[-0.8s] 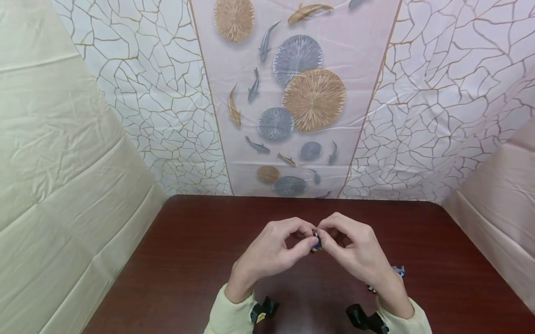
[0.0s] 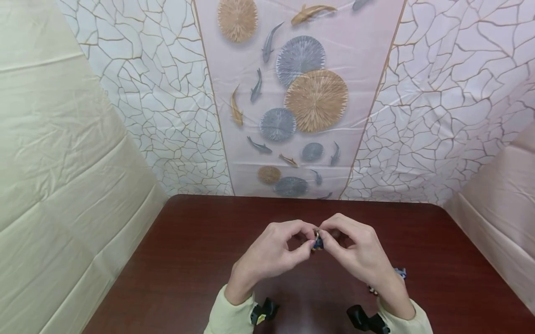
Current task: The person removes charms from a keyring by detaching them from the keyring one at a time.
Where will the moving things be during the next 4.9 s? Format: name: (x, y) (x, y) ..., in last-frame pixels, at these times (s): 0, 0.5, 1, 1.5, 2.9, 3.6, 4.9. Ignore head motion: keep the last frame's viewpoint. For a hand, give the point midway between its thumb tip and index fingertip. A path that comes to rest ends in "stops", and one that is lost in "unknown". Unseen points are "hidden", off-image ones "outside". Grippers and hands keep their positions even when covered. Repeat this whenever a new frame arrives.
blue cartoon figure charm: (318, 244) (319, 248) (319, 245) (321, 247) (328, 242) (341, 258) (346, 274)
metal keyring with key: (316, 235) (315, 237) (317, 232) (317, 234) (308, 243) (282, 243) (245, 253)
left hand: (316, 242) (318, 246) (320, 237) (320, 244) (314, 232) (287, 233) (255, 242)
right hand: (324, 234) (324, 237) (327, 236) (328, 236) (338, 231) (348, 247) (355, 265)

